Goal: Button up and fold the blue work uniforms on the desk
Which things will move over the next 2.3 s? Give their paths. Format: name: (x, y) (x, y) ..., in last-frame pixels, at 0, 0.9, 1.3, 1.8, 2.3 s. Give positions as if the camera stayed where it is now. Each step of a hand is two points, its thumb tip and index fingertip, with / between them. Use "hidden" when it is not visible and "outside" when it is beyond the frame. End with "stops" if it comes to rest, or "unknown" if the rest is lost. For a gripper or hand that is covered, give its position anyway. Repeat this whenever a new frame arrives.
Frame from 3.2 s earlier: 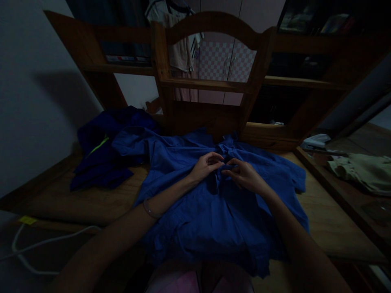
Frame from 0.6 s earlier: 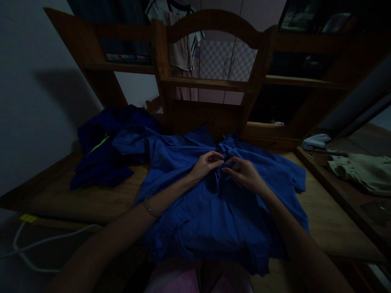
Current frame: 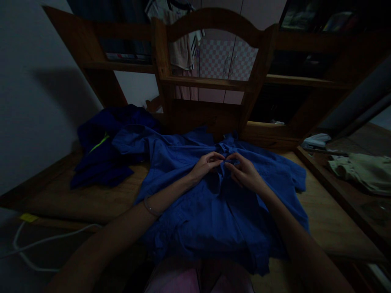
left hand: (223, 162)/(225, 158) (226, 165)/(229, 159) (225, 168)/(230, 159) (222, 171)/(225, 167) (229, 170)/(227, 168)
right hand: (227, 165)/(226, 162) (230, 163)/(229, 161) (230, 162)/(229, 161) (248, 149)/(244, 151) (261, 145)/(253, 148)

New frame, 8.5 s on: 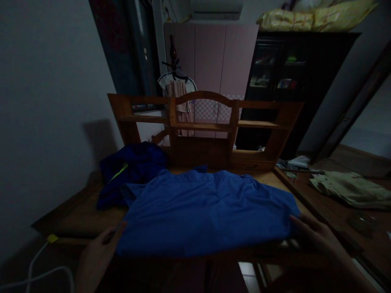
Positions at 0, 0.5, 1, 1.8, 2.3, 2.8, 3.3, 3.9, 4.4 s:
medium blue short-sleeved work shirt: (208, 212) (206, 216) (209, 214) (207, 215) (214, 140) (216, 198) (215, 197) stops
left hand: (124, 229)/(122, 228) (112, 229)/(109, 230) (162, 177)/(158, 178) (158, 189)/(154, 190) (129, 133)/(134, 133) (148, 188)/(151, 188) (211, 189)/(204, 180) (199, 218)/(207, 208) (167, 211)/(170, 207)
right hand: (294, 220)/(293, 219) (286, 216)/(288, 211) (252, 179)/(254, 183) (260, 193)/(260, 191) (298, 144)/(293, 139) (288, 206)/(279, 191) (237, 195)/(240, 190) (253, 215)/(253, 195) (254, 212)/(253, 200)

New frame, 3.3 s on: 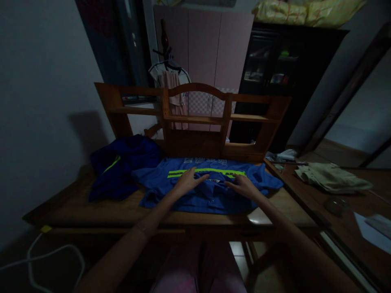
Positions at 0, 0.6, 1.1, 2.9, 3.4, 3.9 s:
left hand: (204, 178)/(198, 170) (192, 204)/(200, 195) (162, 200)/(165, 196) unknown
right hand: (228, 183)/(231, 179) (241, 199)/(242, 182) (242, 196)/(242, 187) (271, 198)/(274, 195) (263, 203)/(253, 194) (269, 209)/(258, 200)

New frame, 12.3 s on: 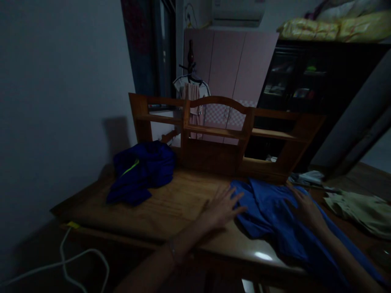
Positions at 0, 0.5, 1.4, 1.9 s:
dark blue uniform with neon stripe: (142, 171) (143, 169) (195, 198) (198, 201)
left hand: (241, 208)/(241, 190) (148, 166)/(143, 161) (234, 185)/(236, 185) (201, 172)/(204, 172)

